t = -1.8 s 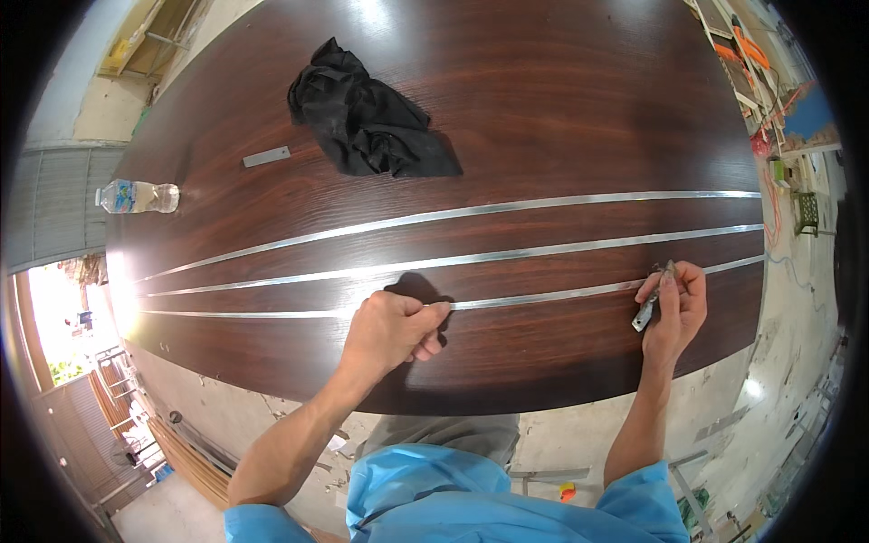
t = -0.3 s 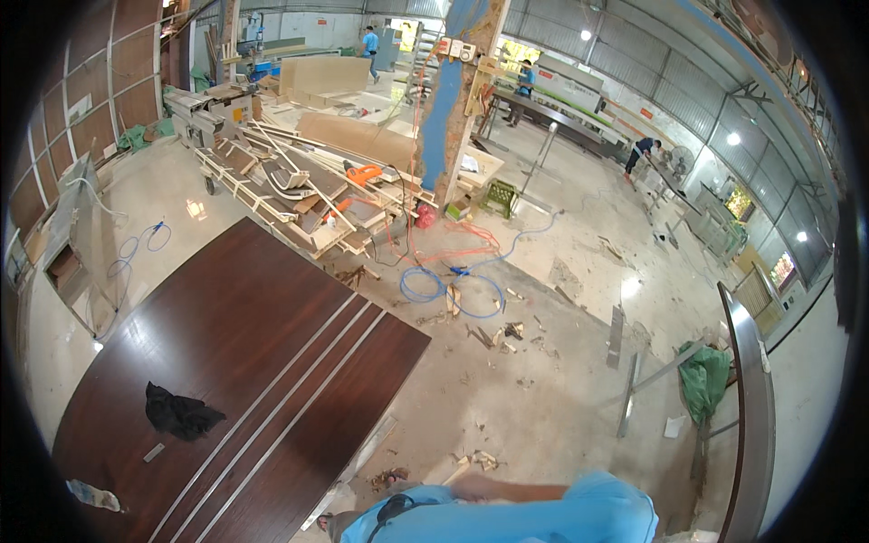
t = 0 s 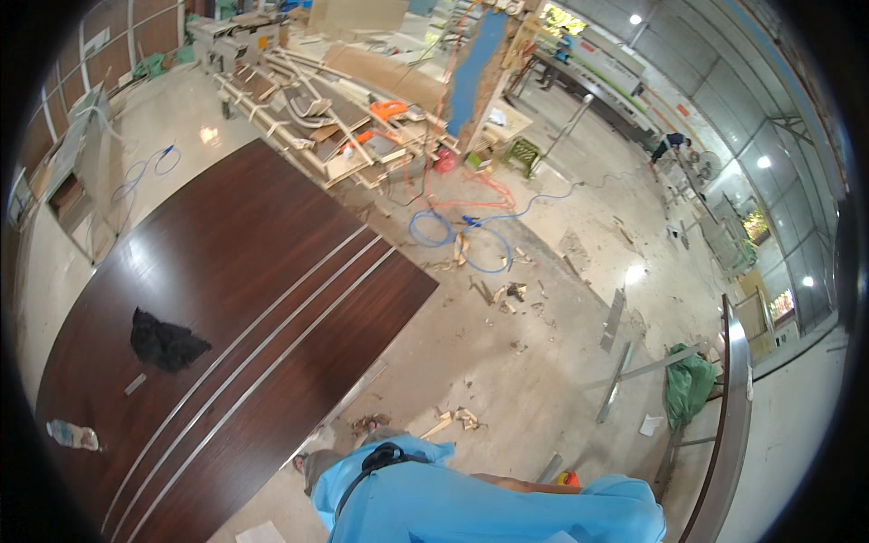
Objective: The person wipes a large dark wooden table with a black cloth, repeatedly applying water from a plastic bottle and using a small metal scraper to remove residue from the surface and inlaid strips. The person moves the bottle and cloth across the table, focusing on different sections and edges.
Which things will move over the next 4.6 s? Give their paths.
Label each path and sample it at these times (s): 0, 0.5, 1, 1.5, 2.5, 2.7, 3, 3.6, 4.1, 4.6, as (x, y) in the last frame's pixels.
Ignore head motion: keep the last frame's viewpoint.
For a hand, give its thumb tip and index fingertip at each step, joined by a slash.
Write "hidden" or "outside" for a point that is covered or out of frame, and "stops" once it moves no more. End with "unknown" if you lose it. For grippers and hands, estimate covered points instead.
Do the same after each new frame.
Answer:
black cloth: (164, 342) (164, 342) (164, 342) (164, 342) (164, 342) (164, 342) (164, 342) (183, 337) (249, 370) (318, 376)
clear plastic water bottle: (75, 436) (75, 436) (75, 436) (75, 436) (75, 436) (75, 436) (75, 436) (75, 436) (75, 436) (98, 438)
left hand: (356, 425)/(350, 421) (336, 418)/(331, 413) (317, 438)/(312, 430) (294, 438)/(288, 428) (103, 395)/(93, 378) (215, 406)/(211, 389) (257, 434)/(246, 406) (189, 354)/(179, 334) unknown
right hand: (487, 456)/(487, 464) (468, 430)/(466, 439) (480, 442)/(477, 451) (496, 403)/(493, 412) (292, 370)/(291, 371) (275, 379)/(275, 372) (284, 376)/(282, 368) (265, 371)/(266, 354) (214, 386)/(212, 381) (274, 371)/(272, 368)

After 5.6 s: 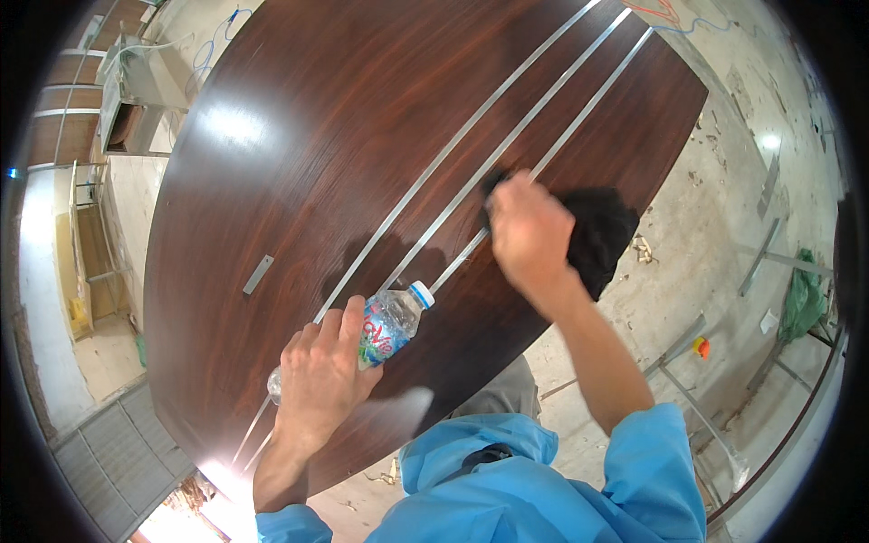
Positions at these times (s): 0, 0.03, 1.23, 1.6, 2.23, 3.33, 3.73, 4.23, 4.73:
black cloth: (595, 233) (581, 243) (530, 289) (585, 245) (605, 177) (496, 164) (568, 113) (623, 52) (600, 52)
clear plastic water bottle: (373, 333) (372, 333) (373, 357) (296, 323) (263, 120) (246, 118) stops
left hand: (368, 362)/(358, 300) (366, 363)/(356, 301) (371, 381)/(349, 323) (348, 328)/(286, 284) (303, 104)/(253, 109) (298, 122)/(266, 124) (371, 205)/(345, 179) (348, 211)/(321, 187) (329, 226)/(301, 212)
right hand: (482, 214)/(489, 219) (470, 225)/(478, 230) (428, 318)/(437, 318) (479, 251)/(486, 249) (503, 163)/(511, 157) (403, 210)/(412, 208) (483, 105)/(497, 110) (551, 28)/(553, 13) (538, 77)/(545, 81)

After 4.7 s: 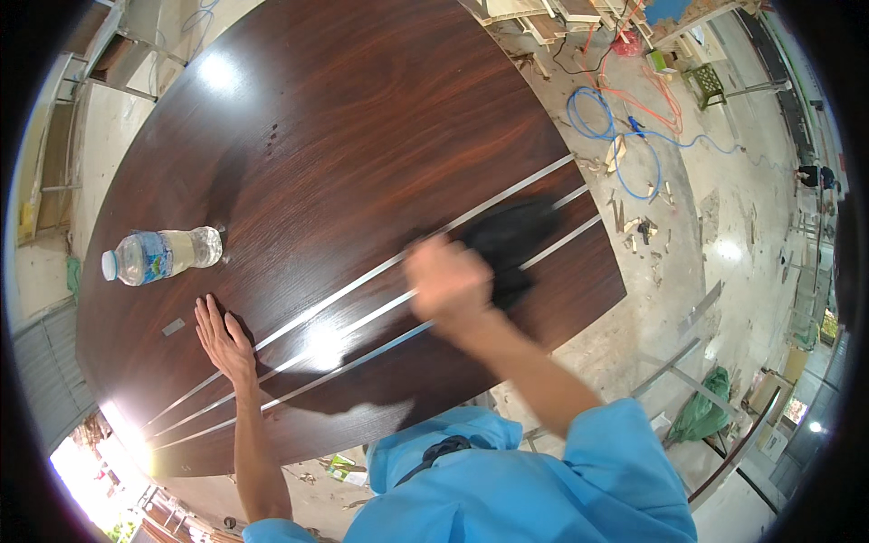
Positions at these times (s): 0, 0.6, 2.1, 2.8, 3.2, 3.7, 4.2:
black cloth: (508, 244) (570, 214) (309, 353) (255, 408) (277, 382) (308, 382) (279, 376)
left hand: (227, 315)/(208, 294) (285, 369)/(254, 357) (280, 470)/(270, 463) (244, 468)/(233, 461) (232, 480)/(224, 473) (227, 420)/(211, 411) (225, 420)/(210, 411)
right hand: (421, 261)/(426, 267) (483, 214)/(495, 215) (296, 403)/(299, 396) (238, 440)/(234, 435) (254, 386)/(256, 386) (271, 368)/(273, 367) (259, 379)/(259, 380)

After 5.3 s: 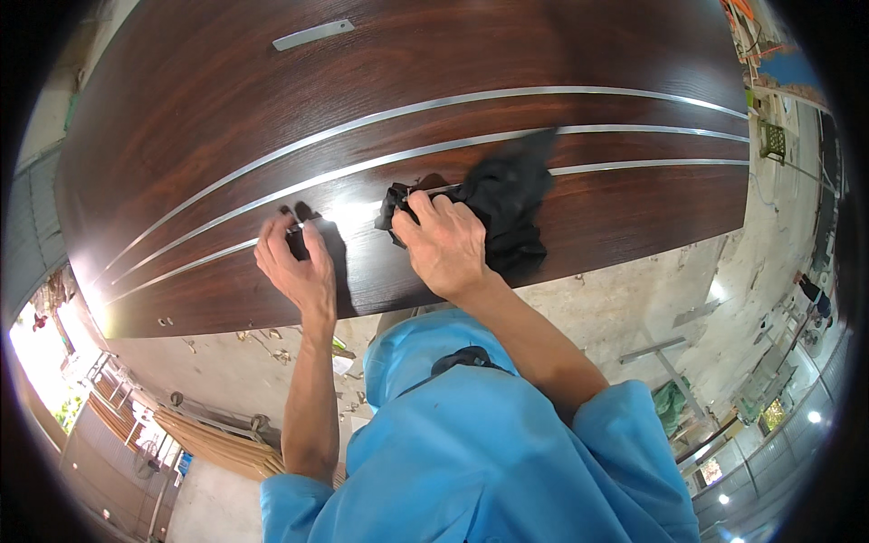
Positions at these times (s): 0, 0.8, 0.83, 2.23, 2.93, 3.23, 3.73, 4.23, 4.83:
black cloth: (500, 204) (675, 225) (675, 227) (237, 94) (329, 8) stops
small pointed metal scraper: hidden hidden hidden (496, 277) (492, 202) (509, 192) (504, 195) (514, 208) (466, 253)
left hand: (310, 221)/(291, 212) (437, 203)/(424, 232) (436, 203)/(424, 232) (232, 127)/(230, 94) (331, 54)/(347, 3) stops
right hand: (406, 228)/(409, 226) (666, 180)/(676, 184) (666, 180)/(675, 183) (488, 263)/(481, 246) (490, 206)/(497, 202) (511, 199)/(515, 196) (505, 203)/(509, 199) (518, 207)/(524, 202) (490, 260)/(495, 231)

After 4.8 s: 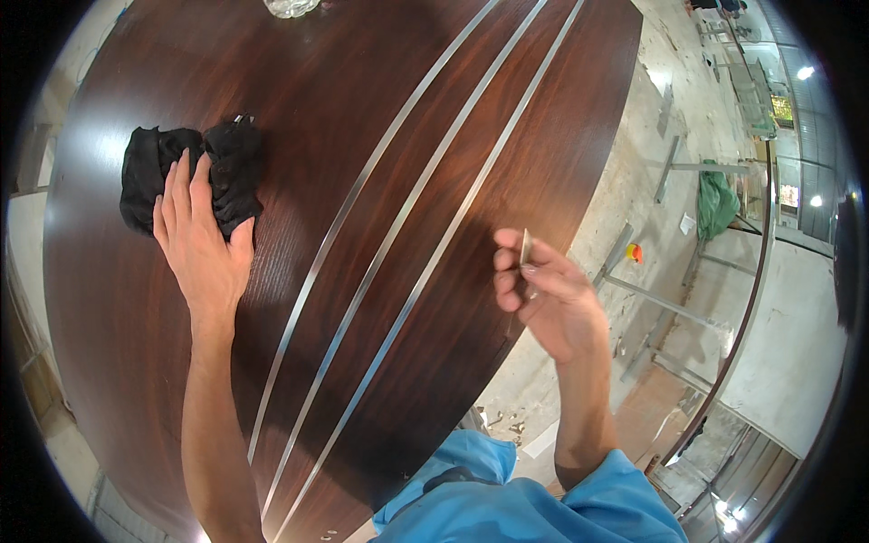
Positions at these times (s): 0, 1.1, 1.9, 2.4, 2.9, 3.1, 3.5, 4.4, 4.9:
black cloth: (191, 174) (193, 174) (194, 174) (194, 174) (193, 174) (193, 174) (194, 173) (492, 92) (306, 424)
small pointed metal scraper: (525, 252) (514, 154) (512, 160) (506, 170) (504, 174) (503, 177) (501, 181) (604, 196) (591, 178)
right hand: (551, 237)/(526, 211) (523, 165)/(524, 159) (522, 170)/(524, 162) (518, 179)/(520, 171) (514, 183)/(519, 176) (511, 187)/(517, 178) (509, 192)/(517, 183) (612, 193)/(599, 200) (598, 175)/(582, 161)

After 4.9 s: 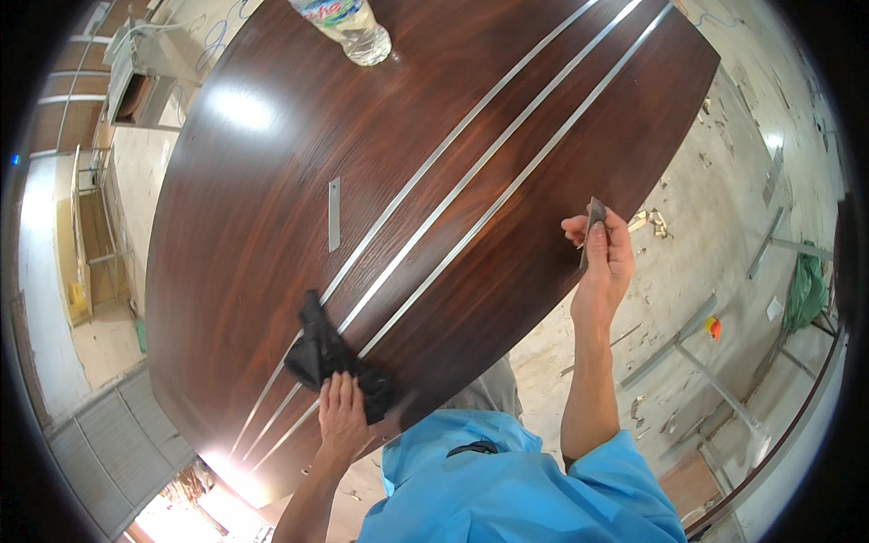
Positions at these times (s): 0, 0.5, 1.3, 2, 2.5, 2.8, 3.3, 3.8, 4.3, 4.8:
black cloth: (330, 358) (467, 215) (334, 426) (303, 460) (270, 403) (270, 391) (269, 381) (270, 378) (272, 380) (264, 376)
small pointed metal scraper: (593, 224) (605, 220) (431, 268) (488, 367) hidden hidden hidden hidden hidden hidden
left hand: (375, 409)/(359, 371) (533, 304)/(519, 230) (371, 427)/(344, 418) (329, 475)/(307, 470) (311, 411)/(282, 396) (314, 404)/(289, 388) (315, 399)/(294, 390) (318, 397)/(296, 387) (320, 397)/(296, 390) (312, 397)/(294, 386)
right hand: (598, 222)/(590, 207) (610, 221)/(605, 218) (398, 256)/(397, 240) (472, 364)/(475, 355) (475, 366)/(461, 354) (405, 429)/(381, 424) (357, 460)/(343, 451) (340, 473)/(327, 463) (356, 461)/(350, 452) (376, 445)/(361, 436)

